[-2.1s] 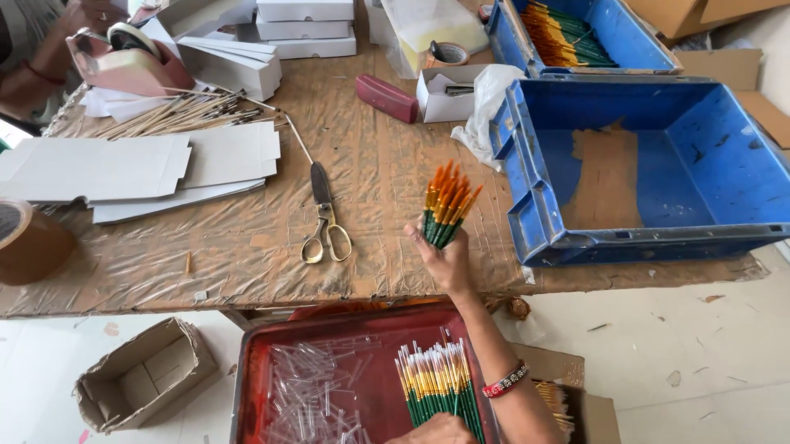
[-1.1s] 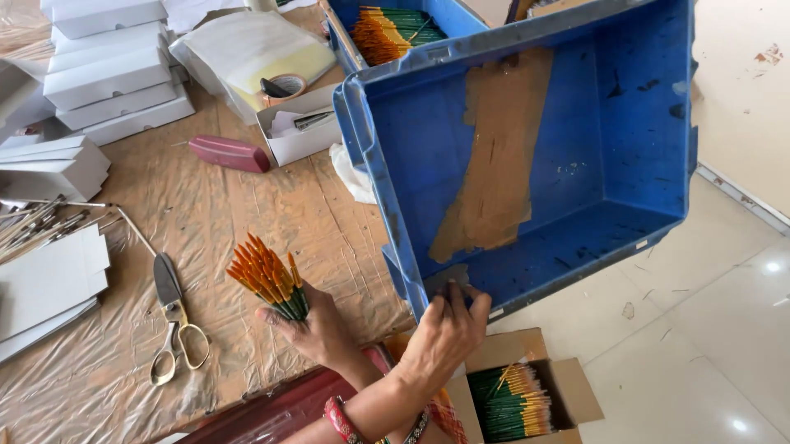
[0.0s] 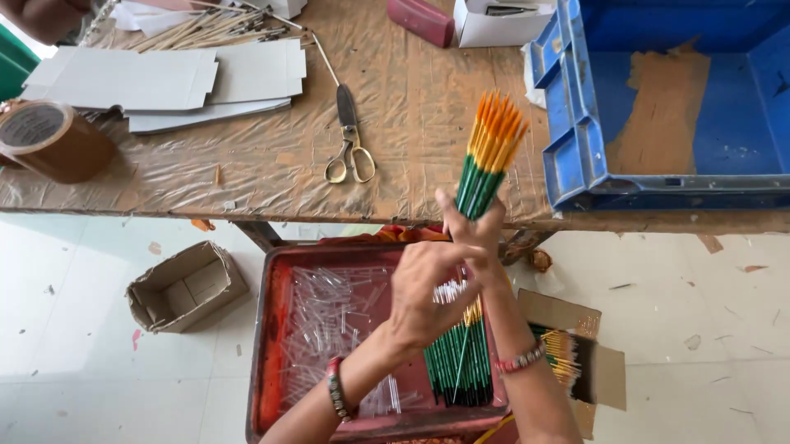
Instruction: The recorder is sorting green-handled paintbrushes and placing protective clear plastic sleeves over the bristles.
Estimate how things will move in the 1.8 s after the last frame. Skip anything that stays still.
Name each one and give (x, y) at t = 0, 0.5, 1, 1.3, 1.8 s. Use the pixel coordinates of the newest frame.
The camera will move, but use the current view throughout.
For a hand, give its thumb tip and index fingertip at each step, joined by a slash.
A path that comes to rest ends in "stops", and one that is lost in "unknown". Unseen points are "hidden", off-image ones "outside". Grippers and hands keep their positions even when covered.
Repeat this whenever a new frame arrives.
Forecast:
bunch of green paintbrushes with orange bristles: (486, 160) (426, 327) (432, 339) (432, 342) (430, 346)
left hand: (484, 283)/(473, 247) (441, 323)/(433, 312) (438, 332)/(437, 336) (447, 339)/(443, 328) (448, 342)/(434, 325)
right hand: (439, 193)/(450, 198) (404, 375)/(413, 363) (406, 394)/(410, 372) (406, 389)/(414, 370) (404, 392)/(414, 366)

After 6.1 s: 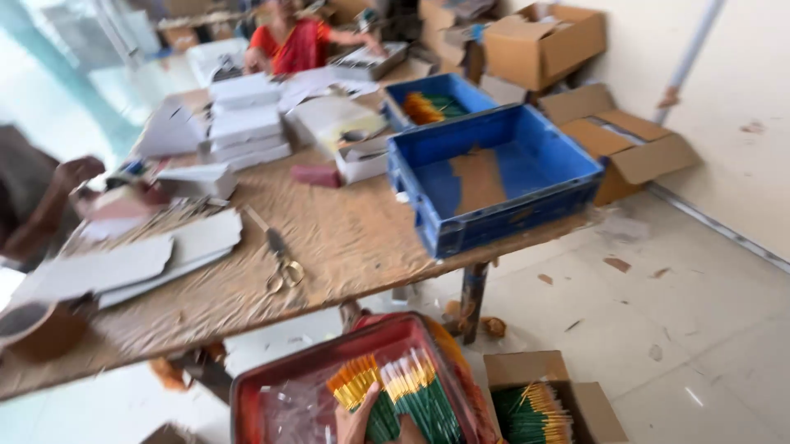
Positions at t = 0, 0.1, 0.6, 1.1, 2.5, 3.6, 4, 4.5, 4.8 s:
bunch of green paintbrushes with orange bristles: (365, 397) (363, 403) (364, 406) (363, 407) (369, 408) (396, 412) (394, 411) (381, 414) (382, 413)
left hand: (374, 388)/(372, 384) (372, 393)/(371, 391) (372, 398)/(373, 403) (373, 399)/(376, 406) (375, 398)/(377, 406) (401, 403)/(400, 394) (399, 403)/(397, 402) (377, 400)/(374, 391) (380, 399)/(374, 393)
right hand: outside/(380, 437) outside/(375, 440) outside/(383, 431) outside outside/(388, 431) outside outside outside outside

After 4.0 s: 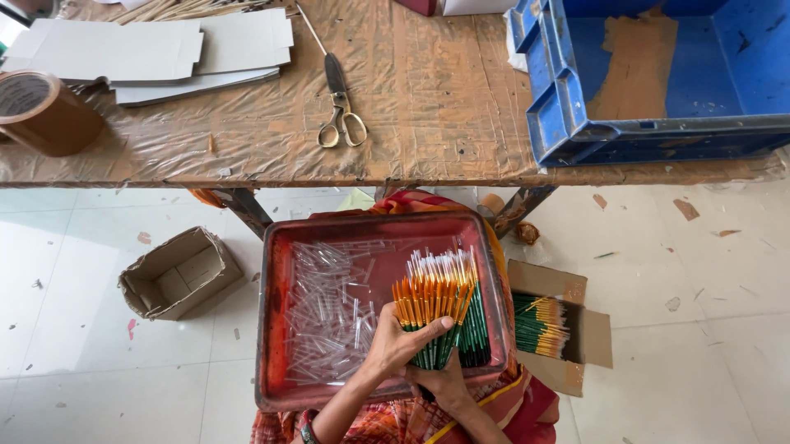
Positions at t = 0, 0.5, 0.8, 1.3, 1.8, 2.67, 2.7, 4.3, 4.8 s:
bunch of green paintbrushes with orange bristles: (432, 318) (417, 316) (417, 314) (423, 315) (420, 315) (419, 317) (419, 317) hidden (393, 326)
single green paintbrush: hidden hidden hidden hidden hidden hidden hidden (433, 338) (410, 337)
left hand: (449, 323)/(440, 314) (427, 314)/(422, 298) (429, 311)/(418, 296) (429, 305)/(427, 298) (430, 308)/(424, 297) (429, 307)/(424, 301) (429, 307)/(424, 301) (443, 340)/(439, 317) (424, 346)/(420, 333)

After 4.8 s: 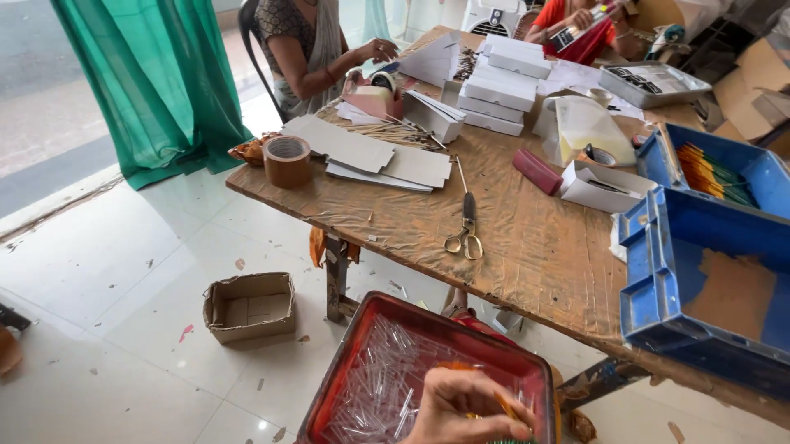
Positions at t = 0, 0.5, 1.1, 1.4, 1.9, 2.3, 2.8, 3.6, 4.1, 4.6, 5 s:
bunch of green paintbrushes with orange bristles: (488, 401) (434, 399) (486, 409) (491, 409) (497, 412) outside (558, 428) (556, 424) (563, 422) (566, 426) (574, 428)
single green paintbrush: (509, 411) hidden hidden hidden hidden (505, 383) (517, 410) (514, 410) (519, 406) (523, 409) (526, 407)
left hand: (520, 425)/(520, 411) (489, 430)/(475, 435) outside outside outside (506, 383)/(506, 369) (504, 386)/(511, 373) (467, 347)/(468, 351) (448, 338)/(450, 330) (440, 349)/(434, 344) (442, 358)/(442, 359)
right hand: (531, 417)/(530, 414) (484, 441)/(480, 438) (444, 436)/(452, 436) (450, 436)/(458, 437) (455, 438)/(461, 439) outside (507, 437)/(509, 430) (511, 421)/(516, 415) (518, 419)/(526, 414) (519, 420)/(528, 415) (523, 422)/(532, 417)

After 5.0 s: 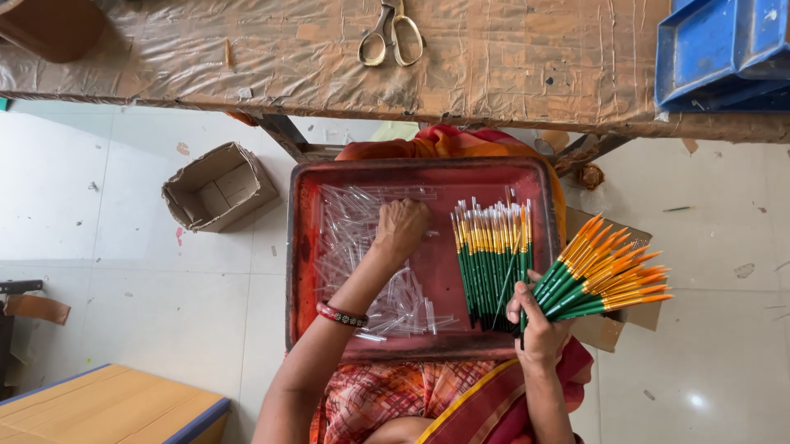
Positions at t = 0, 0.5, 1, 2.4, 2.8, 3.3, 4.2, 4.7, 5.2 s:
bunch of green paintbrushes with orange bristles: (585, 277) (571, 286) (571, 306) (440, 231) (449, 236) (567, 209) (496, 260) (520, 263) (562, 269)
single green paintbrush: (523, 265) (504, 284) (494, 285) hidden hidden hidden hidden hidden hidden
left hand: (416, 222)/(416, 223) (460, 231)/(462, 223) (457, 213)/(477, 210) (470, 252)/(461, 263) (478, 253)/(473, 255) (618, 265)/(629, 228) (448, 392)/(454, 373) (444, 255)/(447, 247) (415, 200)/(417, 201)
right hand: (521, 286)/(532, 273) (505, 303)/(512, 289) (499, 316)/(507, 299) (584, 278)/(573, 263) (621, 266)/(611, 267) (542, 295)/(528, 218) (462, 296)/(468, 289) (481, 294)/(483, 290) (511, 281)/(516, 267)

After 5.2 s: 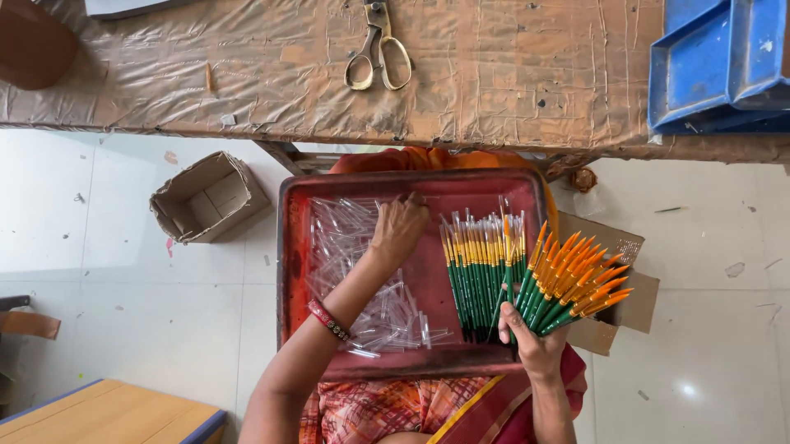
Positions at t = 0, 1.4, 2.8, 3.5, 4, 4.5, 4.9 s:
bunch of green paintbrushes with orange bristles: (562, 290) (514, 288) (548, 314) (536, 290) (555, 313) (527, 284) (550, 301)
single green paintbrush: (509, 274) (459, 274) hidden hidden hidden hidden hidden
single green paintbrush: hidden hidden (478, 296) (453, 280) hidden hidden hidden
single green paintbrush: hidden hidden hidden hidden (488, 307) (455, 281) hidden
clear plastic sleeve: hidden hidden (438, 211) (444, 234) hidden hidden hidden
left hand: (408, 214)/(410, 215) (443, 226)/(441, 224) (430, 216)/(444, 216) (447, 256)/(439, 241) (448, 229)/(467, 226) (458, 257)/(452, 242) (449, 231)/(467, 228)
right hand: (509, 302)/(514, 288) (497, 302)/(504, 315) (481, 323)/(483, 312) (495, 300)/(499, 300) (486, 326)/(489, 317) (492, 298)/(503, 305) (487, 314)/(489, 312)

